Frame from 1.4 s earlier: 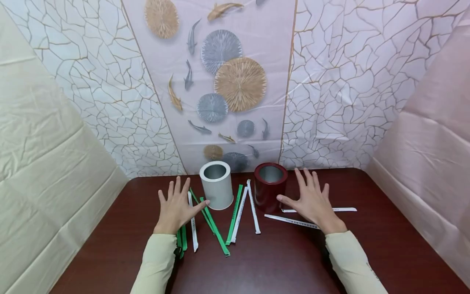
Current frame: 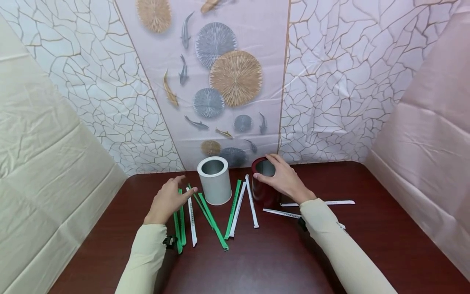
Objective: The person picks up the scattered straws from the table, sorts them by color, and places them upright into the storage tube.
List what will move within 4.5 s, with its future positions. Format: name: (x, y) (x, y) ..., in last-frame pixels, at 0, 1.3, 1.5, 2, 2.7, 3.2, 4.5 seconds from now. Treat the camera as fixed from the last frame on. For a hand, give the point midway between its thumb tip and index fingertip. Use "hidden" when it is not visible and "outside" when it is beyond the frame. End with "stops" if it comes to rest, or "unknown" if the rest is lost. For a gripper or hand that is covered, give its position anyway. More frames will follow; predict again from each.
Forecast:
white paper-wrapped straw: (192, 217) (188, 210) (188, 190) (216, 146) (264, 157) (272, 166) (276, 168)
left hand: (196, 183) (194, 201) (195, 180) (223, 146) (269, 155) (277, 167) (246, 205)

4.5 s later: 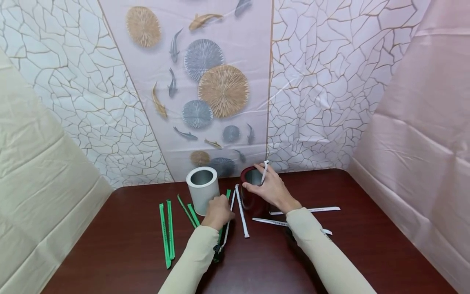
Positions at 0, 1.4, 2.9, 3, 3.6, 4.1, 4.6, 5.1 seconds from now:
white paper-wrapped straw: (229, 219) (240, 160) (243, 176) stops
white paper-wrapped straw: (242, 212) (242, 212) (242, 212) (242, 212) (241, 214) (235, 214) (230, 187) (227, 138)
left hand: (235, 213) (246, 160) (240, 195) (242, 199) (243, 204) (242, 203) (233, 174) (230, 125)

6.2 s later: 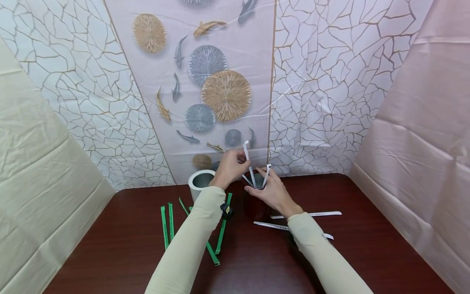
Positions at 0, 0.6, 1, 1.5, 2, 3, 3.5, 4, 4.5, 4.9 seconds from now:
white paper-wrapped straw: (308, 215) (308, 215) (308, 215) (308, 215) (308, 215) (305, 216) (302, 205) (300, 162) (284, 137) (258, 163)
left hand: (255, 161) (251, 153) (238, 158) (258, 177) (265, 175) stops
right hand: (256, 176) (255, 176) (257, 174) (263, 168) (266, 166) (309, 216) (309, 205) (303, 168) (283, 144) (261, 165)

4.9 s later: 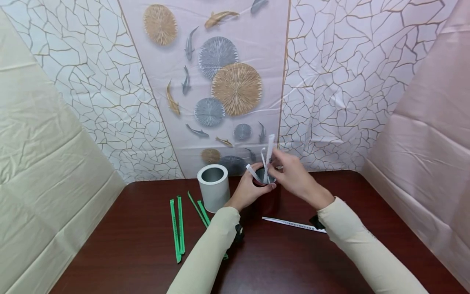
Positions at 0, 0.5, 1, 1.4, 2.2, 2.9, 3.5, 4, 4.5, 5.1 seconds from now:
white paper-wrapped straw: (269, 159) (254, 174) stops
white paper-wrapped straw: (303, 226) (303, 226) (303, 226) (303, 226) (303, 230) (303, 178) (291, 155) (279, 165) stops
right hand: (271, 161) (260, 180) (274, 176) (296, 203) (300, 230) (306, 182) (291, 160) (280, 168) (278, 169) (276, 173)

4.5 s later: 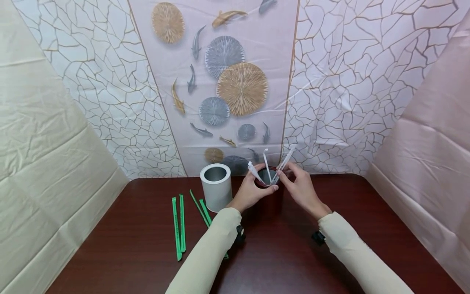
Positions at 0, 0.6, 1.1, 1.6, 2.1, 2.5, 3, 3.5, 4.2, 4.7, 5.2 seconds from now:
green paper-wrapped straw: hidden hidden hidden hidden (235, 217) (235, 217) (235, 217) (235, 217) (234, 218) (238, 218) (237, 192)
left hand: (276, 175) (275, 175) (275, 174) (274, 174) (255, 154) (228, 161) (230, 169) stops
right hand: (281, 170) (280, 174) (280, 175) (291, 174) (282, 177) (283, 177) (286, 176) (264, 190) (239, 211) (242, 210) (241, 186)

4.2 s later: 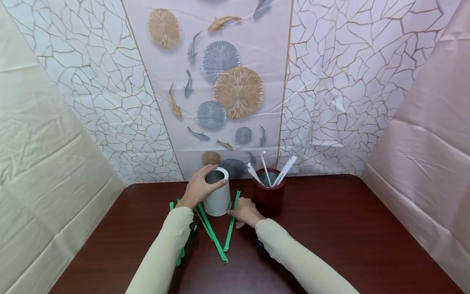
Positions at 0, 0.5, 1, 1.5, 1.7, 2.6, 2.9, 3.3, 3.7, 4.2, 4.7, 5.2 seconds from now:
green paper-wrapped straw: (232, 220) (236, 221) (235, 195) (225, 147) (220, 154) (217, 167) stops
left hand: (227, 172) (227, 172) (227, 172) (228, 172) (228, 172) (226, 171) (225, 169) (209, 162) (208, 171) (208, 172) (203, 172) (181, 208)
right hand: (237, 214) (240, 213) (238, 189) (229, 150) (224, 152) (228, 163) (230, 162) (229, 170) (229, 170) (214, 170) stops

